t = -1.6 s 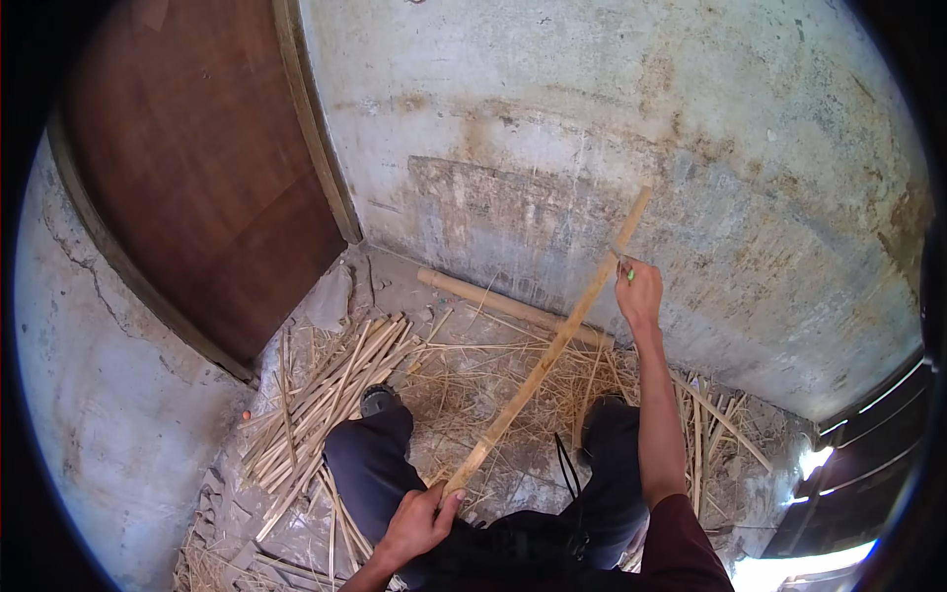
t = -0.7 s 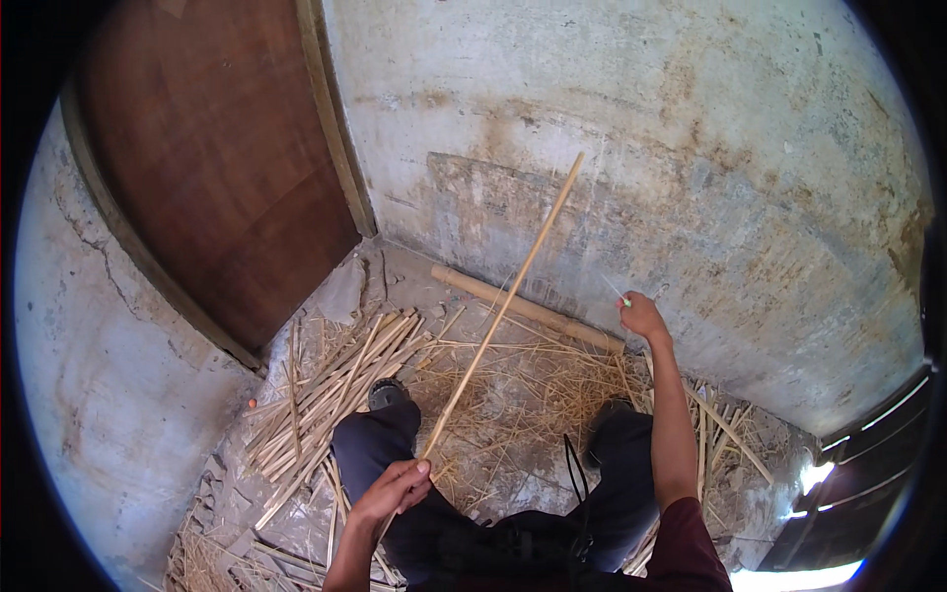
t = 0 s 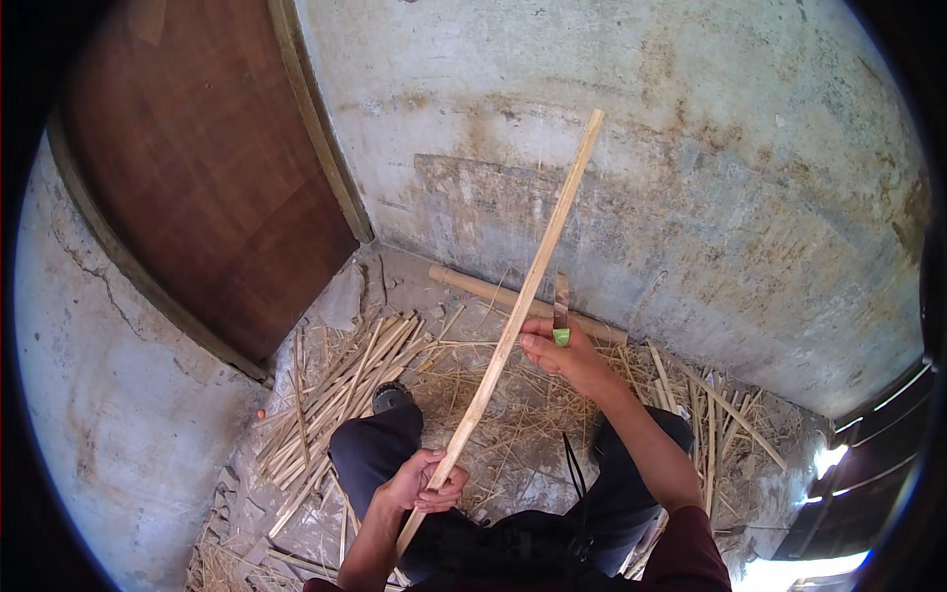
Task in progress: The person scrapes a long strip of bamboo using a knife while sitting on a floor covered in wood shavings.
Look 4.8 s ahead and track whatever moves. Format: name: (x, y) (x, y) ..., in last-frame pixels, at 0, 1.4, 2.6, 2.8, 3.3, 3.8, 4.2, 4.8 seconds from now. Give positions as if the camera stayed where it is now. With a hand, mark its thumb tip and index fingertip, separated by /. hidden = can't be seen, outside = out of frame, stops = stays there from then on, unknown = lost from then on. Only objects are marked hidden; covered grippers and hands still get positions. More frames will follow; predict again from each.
long bamboo strip: (507, 339) (496, 322) (509, 333) (509, 326) (499, 333) (512, 353) (528, 378) (505, 368)
knife with green handle: (561, 312) (495, 382) (528, 336) (498, 373) (481, 373) (536, 308) (589, 275) (588, 304)
left hand: (441, 446)/(434, 488) (462, 425)/(461, 444) (477, 441)/(467, 445) (474, 432)/(467, 437) (475, 427)/(463, 430) (480, 456)/(468, 456) (474, 484)/(463, 484) (454, 467)/(453, 493)
right hand: (524, 338)/(512, 332) (510, 387)/(507, 380) (532, 338)/(527, 332) (508, 373)/(503, 367) (500, 375)/(503, 375) (548, 320)/(542, 314) (593, 287)/(591, 284) (567, 302)/(570, 281)

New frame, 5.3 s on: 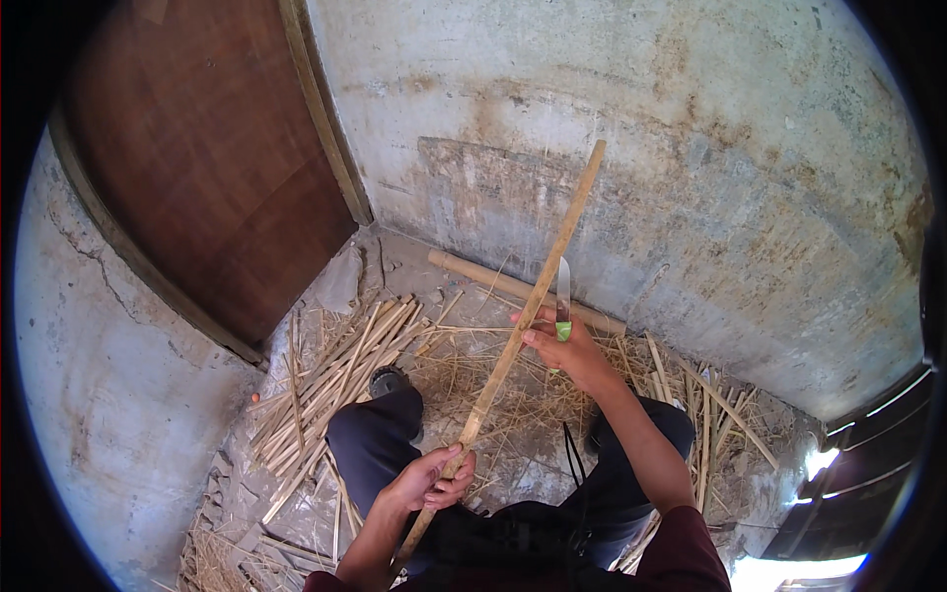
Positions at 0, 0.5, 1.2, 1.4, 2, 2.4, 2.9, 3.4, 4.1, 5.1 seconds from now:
long bamboo strip: (515, 342) (510, 323) (513, 318) (509, 318) (518, 351) (526, 361) (493, 334) (503, 338) (502, 318) (514, 314)
knife with green handle: (562, 302) (551, 317) (489, 389) (487, 388) (558, 295) (623, 274) (581, 304) (533, 315) (509, 346) (488, 377)
left hand: (454, 442)/(455, 476) (460, 434)/(464, 453) (465, 428)/(463, 452) (465, 427)/(462, 445) (464, 456)/(459, 481) (459, 463)/(453, 488) (442, 437)/(430, 468) (442, 436)/(429, 467) (453, 421)/(460, 449) (481, 425)/(466, 436)
right hand: (525, 333)/(513, 319) (535, 333)/(522, 321) (510, 385)/(504, 382) (508, 385)/(505, 381) (565, 299)/(561, 292) (612, 272)/(607, 282) (574, 307)/(575, 299) (506, 345)/(494, 336) (519, 356)/(515, 349) (507, 374)/(506, 365)

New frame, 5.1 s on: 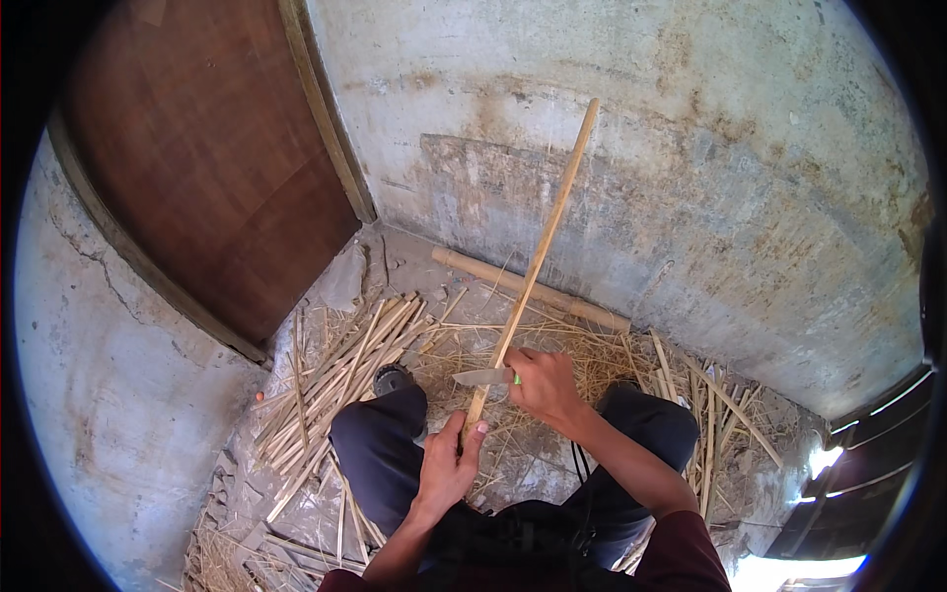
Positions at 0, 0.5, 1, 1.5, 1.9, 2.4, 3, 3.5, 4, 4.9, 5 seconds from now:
long bamboo strip: (518, 312) (530, 330) (530, 337) (533, 346) (548, 371) (525, 319) (527, 303) (529, 316) (526, 314) (504, 305) (505, 305)
knife with green handle: (491, 376) (548, 318) (533, 335) (555, 321) (626, 274) (551, 329) (505, 371) (511, 362) (544, 335) (478, 398) (478, 398)
left hand: (484, 424)/(469, 435) (488, 442)/(473, 453) (485, 445)/(468, 456) (482, 460)/(462, 467) (481, 477)/(462, 486) (468, 431)/(467, 434) (467, 421)/(479, 417) (467, 424)/(482, 433) (465, 418)/(474, 439) (466, 414)/(464, 443) (466, 414)/(465, 443)
right hand: (511, 373)/(510, 363) (555, 321)/(555, 318) (545, 332)/(543, 328) (564, 319)/(561, 311) (621, 278)/(621, 267) (554, 334)/(550, 329) (520, 372)/(518, 365) (526, 362)/(522, 355) (541, 342)/(533, 337) (497, 391)/(495, 383) (497, 390)/(495, 382)

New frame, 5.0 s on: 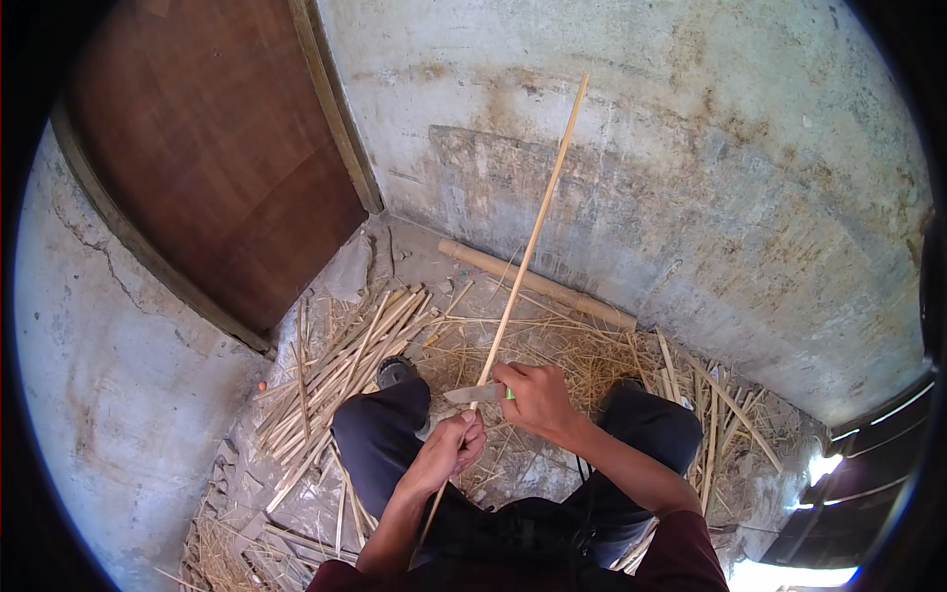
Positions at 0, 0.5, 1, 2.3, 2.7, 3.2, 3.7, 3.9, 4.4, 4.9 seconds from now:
long bamboo strip: (512, 300) (515, 299) (516, 302) (526, 320) (527, 328) (531, 352) (528, 354) (536, 368) (517, 368) (510, 377)
knife with green handle: (482, 394) (485, 388) (483, 392) (533, 330) (529, 338) (586, 290) (582, 292) (623, 262) (590, 282) (604, 252)
left hand: (470, 410)/(467, 439) (479, 417)/(478, 432) (475, 418)/(474, 449) (486, 433)/(478, 440) (482, 438)/(472, 446) (473, 455)/(464, 462) (460, 460)/(453, 465) (460, 475)/(450, 471) (448, 474)/(441, 478) (444, 482)/(437, 486)
right hand: (502, 386)/(500, 378) (507, 380)/(511, 373) (507, 383)/(504, 375) (539, 333)/(542, 333) (540, 334)/(537, 329) (590, 295)/(588, 283) (588, 294)/(585, 284) (619, 271)/(618, 264) (591, 282)/(587, 274) (605, 257)/(603, 251)

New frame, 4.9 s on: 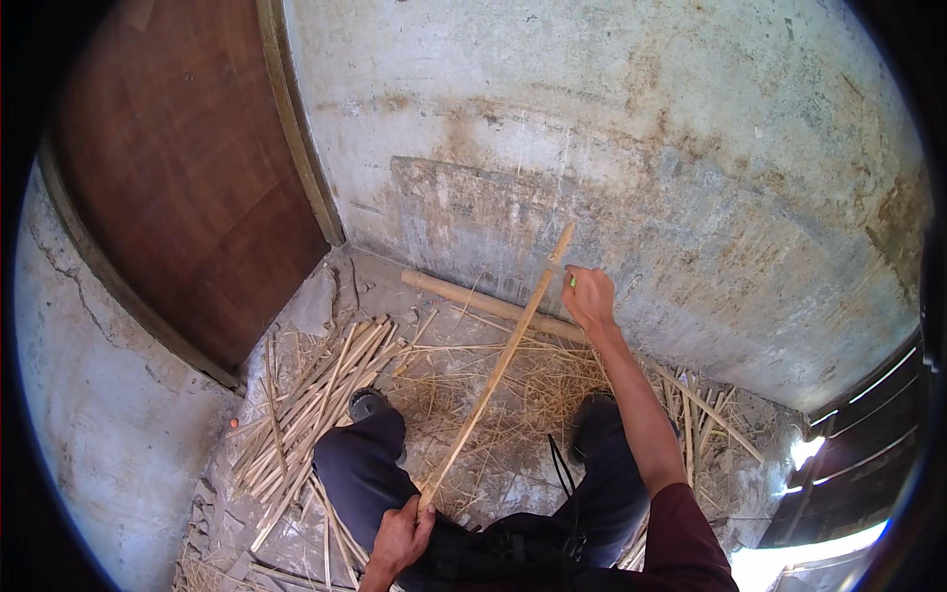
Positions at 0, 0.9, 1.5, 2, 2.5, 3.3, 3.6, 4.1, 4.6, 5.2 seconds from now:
long bamboo strip: (484, 400) (489, 401) (455, 400) (451, 372) (466, 372) (468, 341) (466, 341) (464, 353) (464, 354) (471, 365)
knife with green handle: (565, 274) (577, 269) (601, 327) (585, 295) (473, 368) (441, 434) (439, 431) (482, 363) (458, 404) (489, 353)
left hand: (432, 507)/(424, 511) (425, 507)/(419, 516) (406, 502)/(401, 512) (406, 484)/(401, 501) (427, 466)/(425, 485) (433, 454)/(435, 465) (433, 452)/(434, 453) (431, 461)/(432, 475) (433, 463)/(431, 475) unknown
right hand: (567, 278)/(564, 273) (577, 275)/(576, 275) (595, 320)/(600, 325) (582, 307)/(591, 296) (489, 383)/(490, 365) (468, 445)/(459, 437) (466, 438)/(464, 434) (489, 380)/(489, 380) (476, 415)/(473, 409) (499, 364)/(500, 362)

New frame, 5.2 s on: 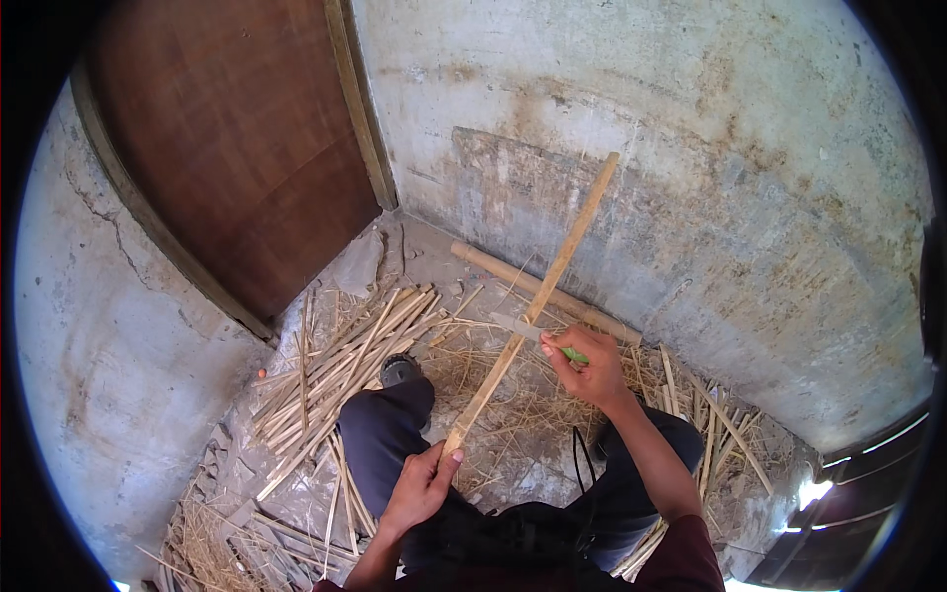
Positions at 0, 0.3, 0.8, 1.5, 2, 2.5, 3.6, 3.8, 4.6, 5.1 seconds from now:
long bamboo strip: (516, 345) (518, 351) (516, 367) (510, 379) (511, 393) (479, 370) (530, 335) (528, 337) (523, 351) (527, 346)
knife with green handle: (537, 336) (524, 352) (584, 293) (600, 282) (641, 263) (685, 306) (484, 417) (484, 414) (526, 368) (498, 404)
right hand: (545, 349)/(547, 347) (539, 367)/(537, 360) (586, 310)/(587, 309) (606, 289)/(607, 289) (634, 255)/(636, 257) (674, 328)/(678, 321) (508, 429)/(501, 420) (509, 423)/(505, 417) (540, 377)/(539, 377) (518, 413)/(516, 408)

